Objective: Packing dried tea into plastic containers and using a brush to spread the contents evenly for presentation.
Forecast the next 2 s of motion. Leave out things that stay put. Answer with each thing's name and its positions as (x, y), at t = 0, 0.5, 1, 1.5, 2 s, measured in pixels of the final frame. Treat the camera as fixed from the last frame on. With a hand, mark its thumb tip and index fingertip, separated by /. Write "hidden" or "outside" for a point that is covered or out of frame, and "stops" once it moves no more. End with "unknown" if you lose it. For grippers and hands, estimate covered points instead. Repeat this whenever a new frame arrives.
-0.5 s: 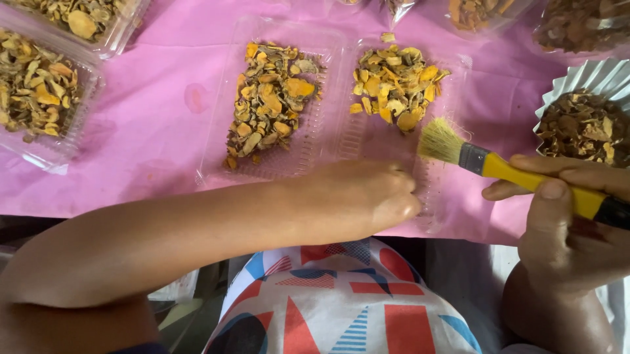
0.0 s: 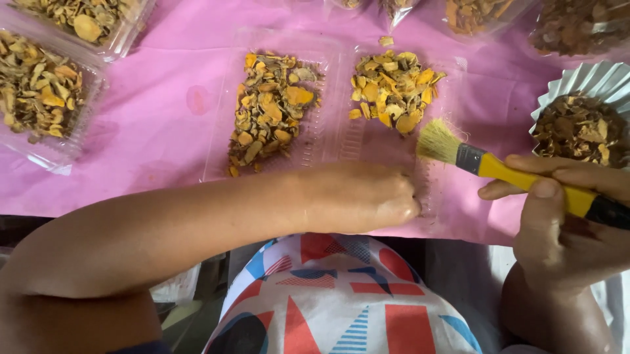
yellow-handled paintbrush: (509, 171) (523, 217) (542, 171) (539, 171) (547, 169)
left hand: (384, 208)/(373, 220) (409, 170)/(417, 174) (399, 116)/(398, 126) (395, 213)/(385, 222) (425, 147)/(427, 146)
right hand: (546, 179)/(560, 173) (590, 222)/(569, 210) outside/(569, 190) (626, 192)/(562, 191) (628, 194)/(579, 185)

